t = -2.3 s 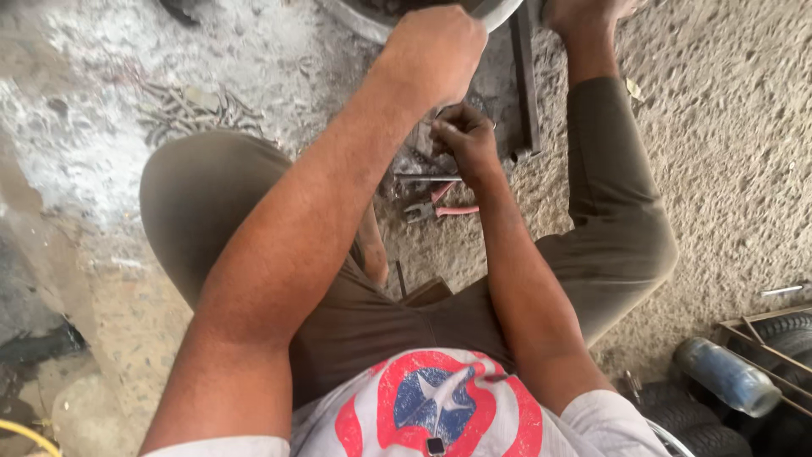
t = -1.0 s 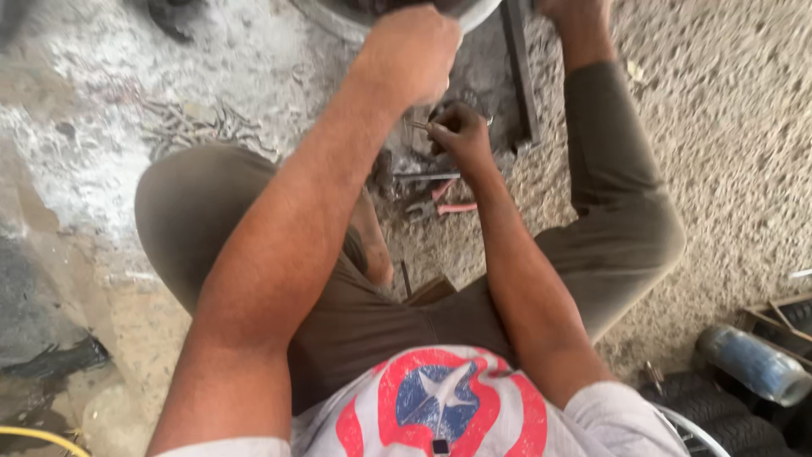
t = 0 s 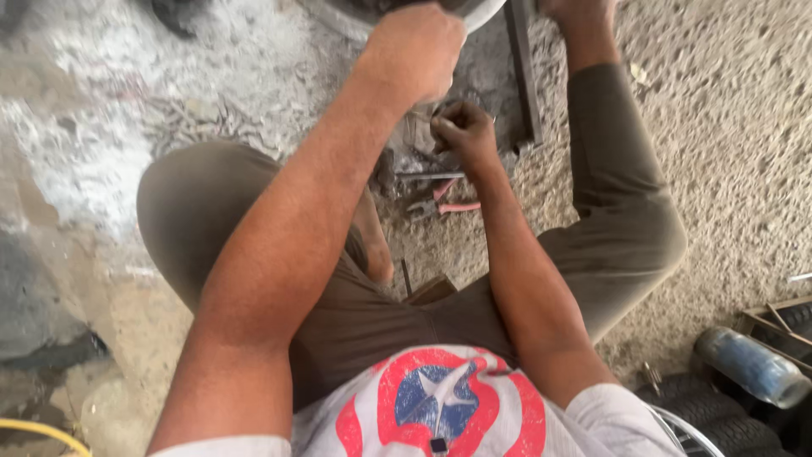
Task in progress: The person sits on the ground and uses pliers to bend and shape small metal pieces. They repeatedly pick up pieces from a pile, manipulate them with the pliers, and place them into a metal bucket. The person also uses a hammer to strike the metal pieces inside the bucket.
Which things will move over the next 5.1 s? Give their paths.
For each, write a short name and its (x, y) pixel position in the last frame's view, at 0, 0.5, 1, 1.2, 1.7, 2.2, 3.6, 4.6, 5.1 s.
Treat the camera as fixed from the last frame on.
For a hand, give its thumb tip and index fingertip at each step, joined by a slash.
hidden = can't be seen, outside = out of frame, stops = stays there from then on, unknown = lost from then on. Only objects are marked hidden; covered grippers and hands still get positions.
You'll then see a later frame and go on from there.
small thin metal piece: (422, 117) (447, 98) (446, 98) (476, 88) (412, 125) (426, 126) (424, 129) (444, 107) (424, 124)
left hand: (435, 66)/(437, 57) (410, 70)/(412, 67) (408, 60)/(403, 49) (403, 61)/(396, 47) (422, 46)/(418, 33) (427, 36)/(430, 23) (427, 48)/(431, 40) (449, 42)/(432, 15) (442, 40)/(438, 20)
right hand: (432, 118)/(438, 117) (461, 101)/(471, 101) (468, 106)/(477, 104) (488, 95)/(497, 93) (423, 124)/(427, 120) (434, 120)/(437, 117) (436, 122)/(441, 119) (442, 114)/(448, 104) (426, 122)/(431, 117)

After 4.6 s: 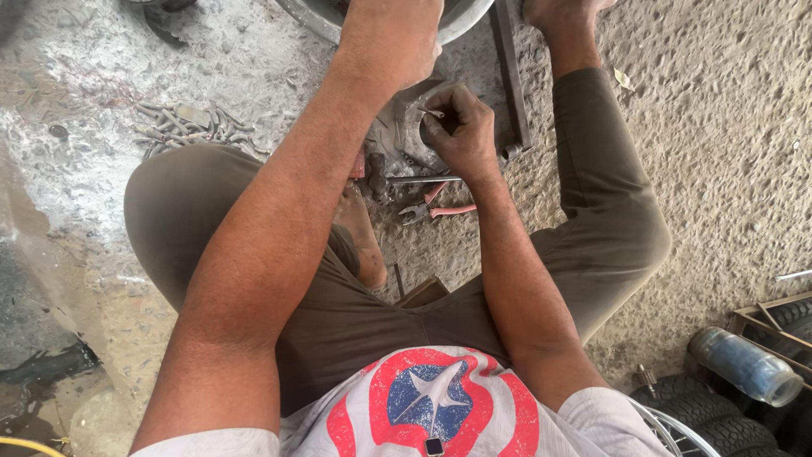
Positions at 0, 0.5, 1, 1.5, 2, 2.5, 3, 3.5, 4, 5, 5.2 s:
steel-handled hammer: (416, 179) (416, 179) (416, 179) (416, 179) (416, 179) (416, 179) (416, 179) (425, 184) (436, 202) (453, 137) (487, 116)
small thin metal piece: (431, 112) (413, 129) hidden hidden hidden hidden hidden hidden hidden hidden hidden
small bent metal piece: hidden hidden hidden hidden hidden (144, 105) (138, 95) (124, 73) (431, 83) (407, 109) (410, 108)
right hand: (430, 118)/(436, 109) (415, 127)/(420, 123) (459, 114)/(465, 112) (469, 162)/(475, 150) (463, 162)/(467, 154) (464, 170)/(469, 162) (453, 170)/(460, 163) (401, 188)/(398, 170) (418, 186)/(430, 173) (438, 131)/(439, 148) (471, 114)/(461, 132)

